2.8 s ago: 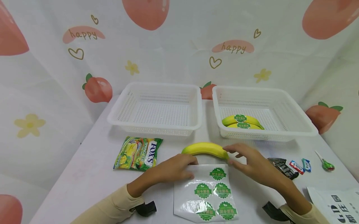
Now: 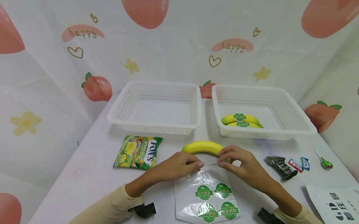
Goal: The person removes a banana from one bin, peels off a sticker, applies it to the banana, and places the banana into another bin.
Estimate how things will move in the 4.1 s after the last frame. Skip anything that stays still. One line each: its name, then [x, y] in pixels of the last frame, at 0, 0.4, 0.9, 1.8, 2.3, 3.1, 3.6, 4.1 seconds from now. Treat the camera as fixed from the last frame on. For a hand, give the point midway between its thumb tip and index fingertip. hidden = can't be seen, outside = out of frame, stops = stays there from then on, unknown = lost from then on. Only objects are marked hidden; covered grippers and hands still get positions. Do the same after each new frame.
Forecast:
round green sticker: [211, 164] [208, 160] [206, 155] [205, 145] [204, 145] [204, 146] stops
left hand: [202, 168] [202, 163] [199, 156] [200, 145] [200, 144] [202, 146] [202, 149] [202, 150]
right hand: [218, 166] [214, 167] [215, 158] [209, 145] [209, 145] [205, 146] [204, 149] [204, 150]

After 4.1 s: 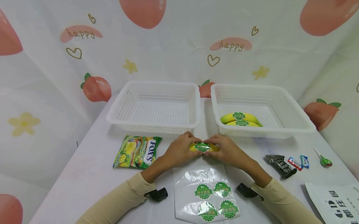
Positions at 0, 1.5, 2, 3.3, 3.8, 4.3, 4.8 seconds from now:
yellow banana: [204, 147] [210, 151] [225, 153] [249, 97] [246, 97] [241, 105] [239, 109]
round green sticker: [203, 147] [211, 150] [226, 152] [250, 94] [246, 95] [241, 103] [238, 107]
left hand: [201, 149] [224, 126] stops
right hand: [203, 150] [214, 153] [230, 154] [254, 98] [250, 97] [245, 106] [243, 109]

